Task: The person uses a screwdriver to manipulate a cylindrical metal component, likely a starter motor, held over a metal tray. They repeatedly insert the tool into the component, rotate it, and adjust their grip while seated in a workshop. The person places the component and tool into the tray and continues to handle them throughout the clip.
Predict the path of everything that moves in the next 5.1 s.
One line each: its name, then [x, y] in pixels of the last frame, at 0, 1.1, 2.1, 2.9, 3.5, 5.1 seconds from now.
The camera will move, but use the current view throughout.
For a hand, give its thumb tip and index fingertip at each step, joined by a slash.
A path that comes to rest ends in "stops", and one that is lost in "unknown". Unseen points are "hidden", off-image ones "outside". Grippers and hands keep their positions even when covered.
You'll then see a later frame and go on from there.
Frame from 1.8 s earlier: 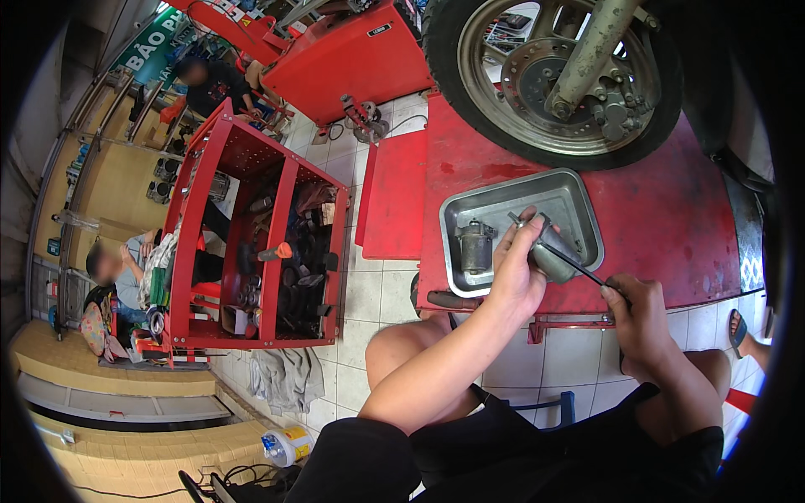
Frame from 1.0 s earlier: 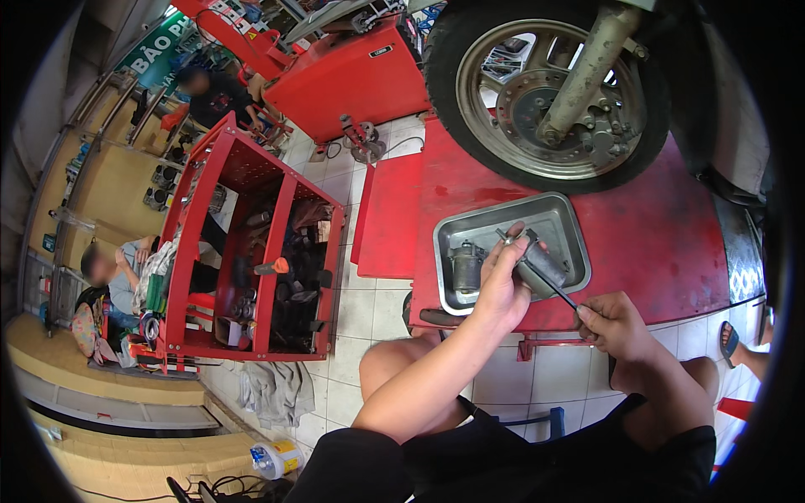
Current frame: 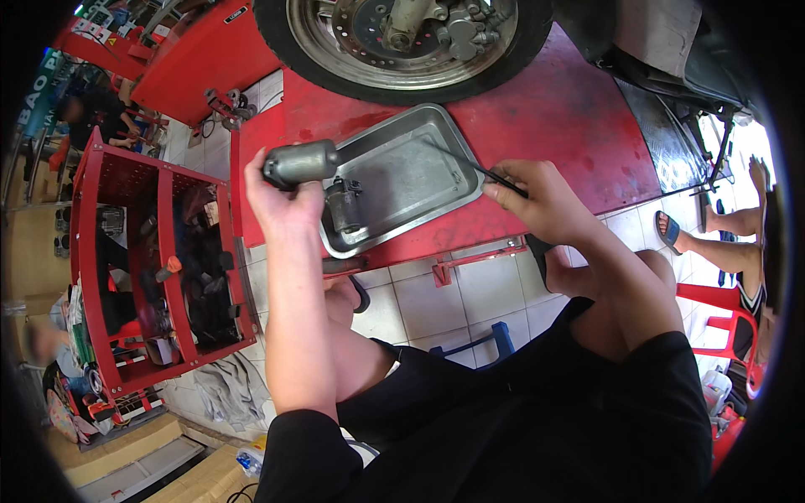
cylindrical metal starter motor: [301, 163] [285, 154] [423, 165] [479, 222] [432, 214] [388, 210]
thin black screwdriver: [478, 169] [451, 158] [484, 114] [499, 183] [509, 171] hidden
left hand: [260, 151]/[273, 149] [235, 158]/[251, 150] [370, 139]/[401, 131] [441, 184]/[479, 182] [399, 184]/[430, 183] [353, 193]/[371, 183]
right hand: [491, 186]/[497, 192] [469, 164]/[470, 158] [475, 176]/[480, 165] [489, 207]/[495, 190] [493, 209]/[501, 198] unknown

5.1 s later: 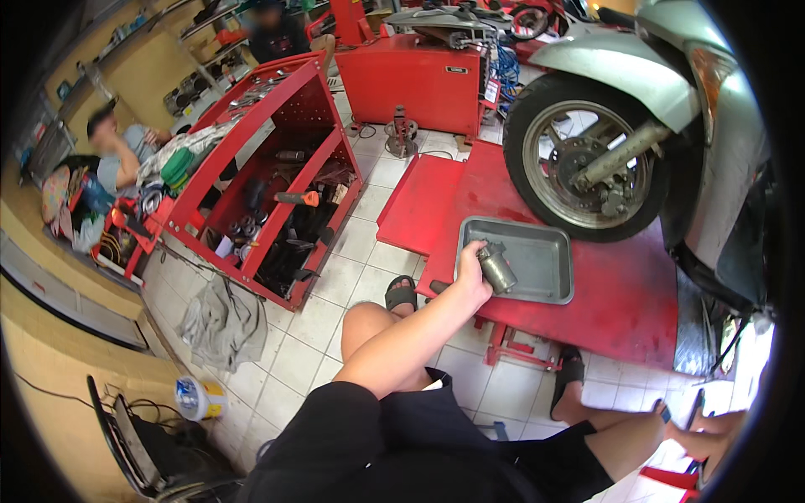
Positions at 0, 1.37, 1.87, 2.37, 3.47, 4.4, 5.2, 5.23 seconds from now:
cylindrical metal starter motor: [496, 268] [495, 268] [514, 266] [523, 260] [518, 251] [497, 263] [489, 274] [490, 274]
thin black screwdriver: hidden hidden hidden hidden [639, 324] [588, 275] [547, 246] [546, 247]
left hand: [482, 242]/[495, 244] [483, 241]/[492, 245] [504, 239]/[508, 245] [513, 233]/[518, 240] [500, 224]/[509, 230] [479, 236]/[494, 238] [481, 246]/[494, 255] [482, 246]/[495, 255]

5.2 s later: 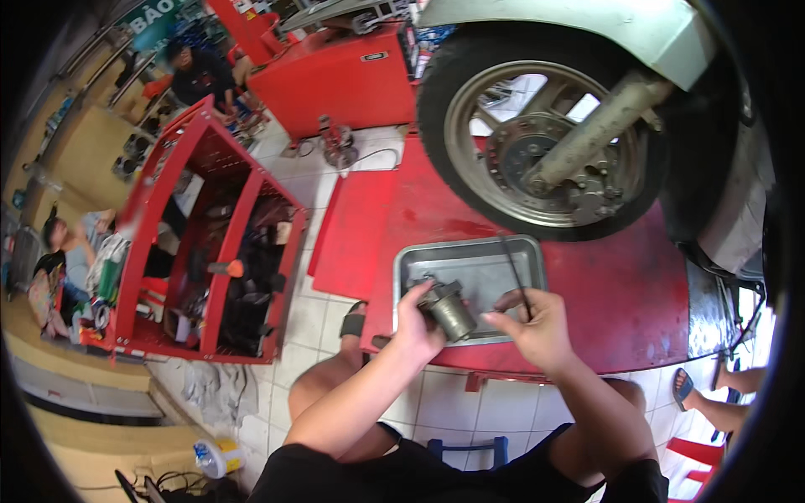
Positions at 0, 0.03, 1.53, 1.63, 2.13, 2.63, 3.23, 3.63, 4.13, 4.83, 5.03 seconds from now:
cylindrical metal starter motor: [448, 312] [447, 313] [469, 331] [471, 331] [467, 333] [465, 327] [464, 328] [473, 328] stops
thin black screwdriver: [516, 275] [514, 278] [449, 340] [450, 343] [452, 350] [447, 348] [450, 354] [459, 337] [451, 352] stops
left hand: [430, 280]/[451, 285] [431, 281]/[452, 285] [460, 305]/[467, 309] [462, 306]/[469, 309] [455, 302]/[465, 308] [451, 305]/[464, 309] [448, 306]/[465, 312] [459, 308]/[471, 309] stops
right hand: [492, 318]/[499, 310] [491, 320]/[498, 311] [476, 338]/[480, 330] [478, 339]/[482, 329] [479, 340]/[478, 330] [473, 339]/[477, 330] [469, 339]/[475, 330] [477, 343]/[485, 327] [471, 337]/[482, 324] stops

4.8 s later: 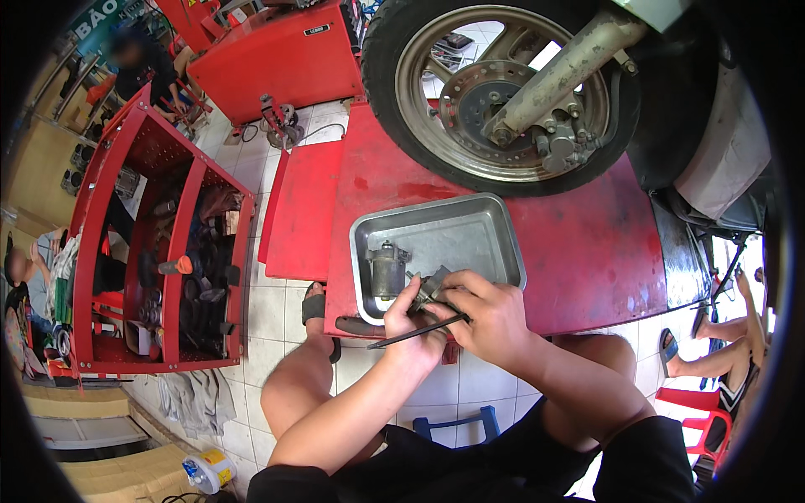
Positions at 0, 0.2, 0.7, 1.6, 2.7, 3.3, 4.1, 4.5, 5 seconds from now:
cylindrical metal starter motor: [435, 297] [436, 296] [436, 295] [393, 274] [396, 277] [395, 280] [402, 280] stops
thin black screwdriver: [418, 332] [420, 332] [422, 330] [441, 282] [440, 294] stops
left hand: [413, 276]/[431, 279] [416, 276]/[428, 280] [411, 276]/[427, 279] [357, 254]/[372, 250] [362, 258]/[379, 251] [361, 257]/[380, 250] [370, 260]/[386, 255] stops
right hand: [437, 312]/[449, 297] [436, 311]/[449, 297] [435, 314]/[449, 294] [464, 293]/[476, 284] [455, 309]/[462, 290] [455, 308]/[458, 289] [455, 306]/[456, 289] [450, 307]/[452, 289] [454, 311]/[457, 294]

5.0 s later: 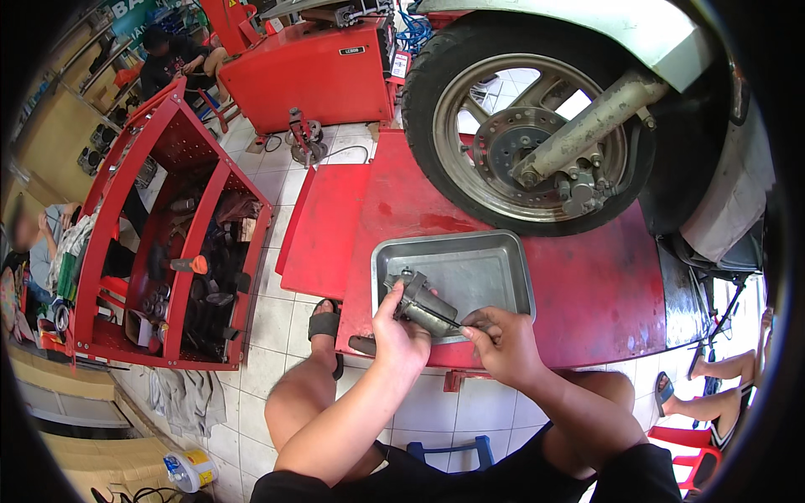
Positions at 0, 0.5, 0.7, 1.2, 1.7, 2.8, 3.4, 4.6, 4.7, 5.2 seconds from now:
cylindrical metal starter motor: [424, 306] [420, 303] [419, 304] [417, 301] [419, 301] [421, 301] [421, 301] [382, 282] [366, 274] [405, 282]
thin black screwdriver: [449, 321] [449, 317] [454, 323] [453, 324] [455, 322] [458, 317] [454, 320] [506, 268] [492, 288] [498, 307]
left hand: [396, 281]/[407, 278] [391, 282]/[404, 278] [390, 282]/[403, 278] [388, 280]/[402, 277] [390, 279]/[402, 276] [392, 279]/[401, 276] [392, 281]/[404, 276] [341, 258]/[364, 255] [327, 252]/[353, 249] [389, 274]/[388, 238]
right hand: [465, 337]/[469, 321] [465, 333]/[474, 314] [463, 338]/[471, 318] [468, 334]/[474, 316] [471, 333]/[475, 318] [476, 329]/[477, 317] [474, 334]/[477, 329] [515, 290]/[524, 284] [514, 301]/[521, 296] [509, 313]/[505, 308]

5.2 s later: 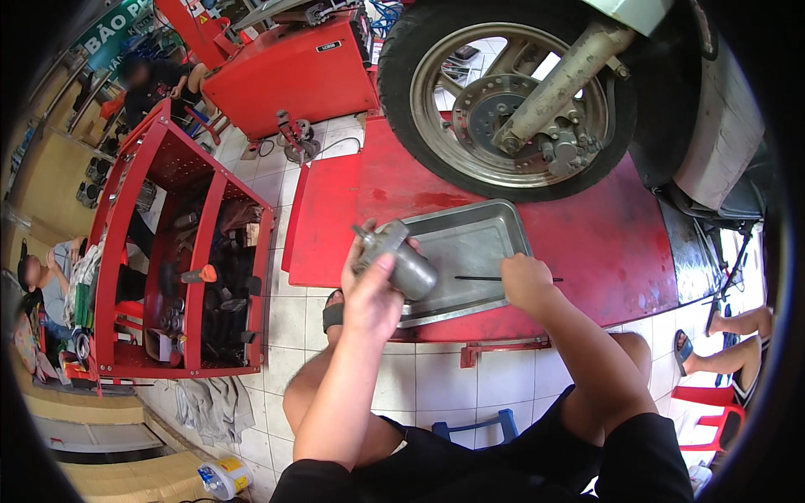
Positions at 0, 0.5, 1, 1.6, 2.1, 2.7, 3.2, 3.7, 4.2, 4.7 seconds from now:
cylindrical metal starter motor: [400, 262] [438, 278] [425, 263] [461, 298] [463, 303] [468, 310] [469, 309] [466, 314] [453, 308] [455, 313]
thin black screwdriver: [503, 278] [488, 246] [488, 226] [518, 247] [497, 271] [490, 277] [502, 286] [481, 299] [449, 286] [467, 280]
left hand: [383, 256]/[379, 221] [430, 255]/[432, 244] [378, 246]/[422, 231] [426, 261]/[461, 253] [442, 267]/[458, 249] [442, 272]/[463, 256] [442, 270]/[468, 255] [440, 272]/[463, 258] [421, 269]/[446, 262] [427, 276]/[458, 269]
right hand: [515, 283]/[510, 278] [516, 270]/[517, 264] [498, 254]/[501, 251] [488, 275]/[489, 262] [485, 293]/[483, 275] [483, 302]/[487, 278] [484, 305]/[489, 280] [485, 306]/[488, 285] [464, 306]/[470, 278] [469, 303]/[468, 277]

